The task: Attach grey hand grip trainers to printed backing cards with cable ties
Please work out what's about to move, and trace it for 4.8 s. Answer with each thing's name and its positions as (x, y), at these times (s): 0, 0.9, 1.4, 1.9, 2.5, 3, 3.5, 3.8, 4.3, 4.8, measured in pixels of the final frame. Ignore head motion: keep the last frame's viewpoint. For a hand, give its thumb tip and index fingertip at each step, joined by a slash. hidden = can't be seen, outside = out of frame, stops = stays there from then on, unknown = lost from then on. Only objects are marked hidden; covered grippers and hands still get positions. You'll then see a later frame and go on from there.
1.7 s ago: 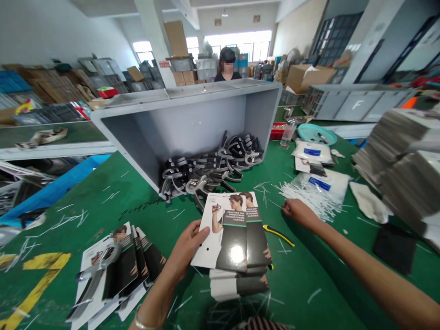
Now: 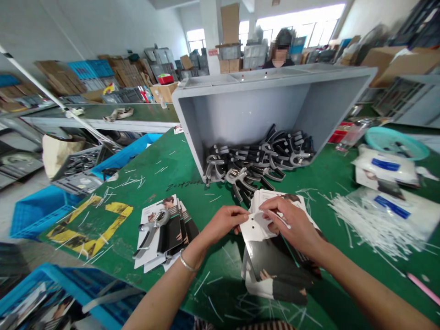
printed backing card: (268, 249) (257, 241) (256, 241) (258, 241) (279, 238) (272, 231) (279, 238) stops
white cable tie: (279, 218) hidden hidden hidden (253, 237) (273, 249) stops
grey hand grip trainer: hidden hidden hidden hidden hidden (265, 177) (312, 185) (277, 212) (274, 230) (274, 231)
left hand: (251, 218)/(253, 219) (237, 236)/(238, 239) (246, 225)/(249, 223) (235, 215)/(235, 209) (247, 211)/(247, 209) (257, 249)/(249, 252) (253, 212)/(250, 194) (264, 208)/(267, 200) (278, 209)/(282, 208) (277, 218)/(283, 218)
right hand: (268, 212)/(262, 212) (251, 212)/(248, 213) (249, 215)/(247, 217) (246, 221)/(246, 222) (284, 181)/(276, 182) (265, 183)/(265, 179) (337, 200)/(328, 203) (299, 220)/(289, 226) (279, 234)/(277, 235) (281, 224)/(280, 230)

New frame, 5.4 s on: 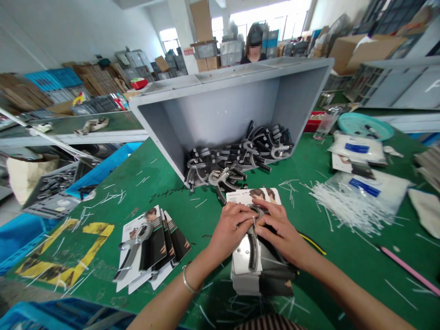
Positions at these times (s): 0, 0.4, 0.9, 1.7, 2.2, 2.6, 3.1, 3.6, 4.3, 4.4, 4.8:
printed backing card: (254, 240) (254, 240) (254, 240) (254, 240) (254, 240) (254, 240) (254, 240) (254, 240) (250, 229) stops
white cable tie: (253, 251) (253, 251) (253, 251) (253, 251) (243, 253) (252, 252) (249, 252) (244, 254) (238, 246) (238, 246) hidden
grey hand grip trainer: (253, 229) (253, 231) (256, 227) (248, 230) (251, 230) (254, 228) (253, 227) (253, 227) (249, 225) (249, 226) (246, 223)
yellow and black cutting pliers: (311, 243) (311, 243) (311, 243) (311, 243) (311, 243) (311, 243) (311, 243) (311, 243) (311, 243) (311, 243) (299, 236)
left hand: (255, 220)/(261, 216) (254, 218)/(256, 220) (262, 250)/(265, 253) (230, 248)/(234, 239) (241, 253)/(245, 251) (248, 249)/(252, 247) (248, 250)/(251, 250) (242, 250)/(244, 260) (232, 249)/(233, 239) (230, 248)/(229, 239) (233, 248)/(226, 232)
right hand: (257, 227)/(258, 233) (257, 223)/(255, 223) (257, 217)/(253, 209) (251, 251)/(252, 256) (252, 248)/(250, 247) (259, 249)/(264, 254) (252, 248)/(258, 254) (249, 252)/(250, 255) (316, 223)/(314, 223) (327, 220)/(326, 220) (291, 251)/(289, 225)

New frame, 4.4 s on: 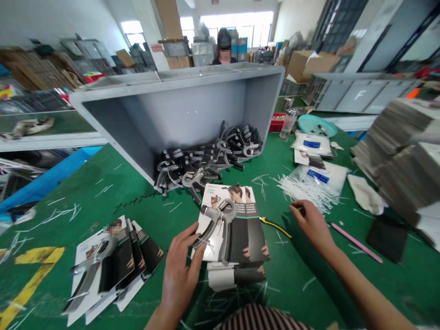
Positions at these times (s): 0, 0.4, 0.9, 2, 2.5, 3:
yellow and black cutting pliers: (274, 225) (266, 223) (273, 223) (236, 267) (237, 273) (240, 262)
left hand: (202, 246)/(201, 237) (205, 245)/(199, 231) (209, 231)/(208, 218) (209, 237)/(201, 209) (210, 241)/(202, 211) (210, 237)/(204, 212)
right hand: (289, 206)/(289, 206) (263, 239)/(261, 215) (280, 236)/(274, 214) (262, 265)/(239, 256) (256, 270)/(236, 270) (249, 265)/(243, 271)

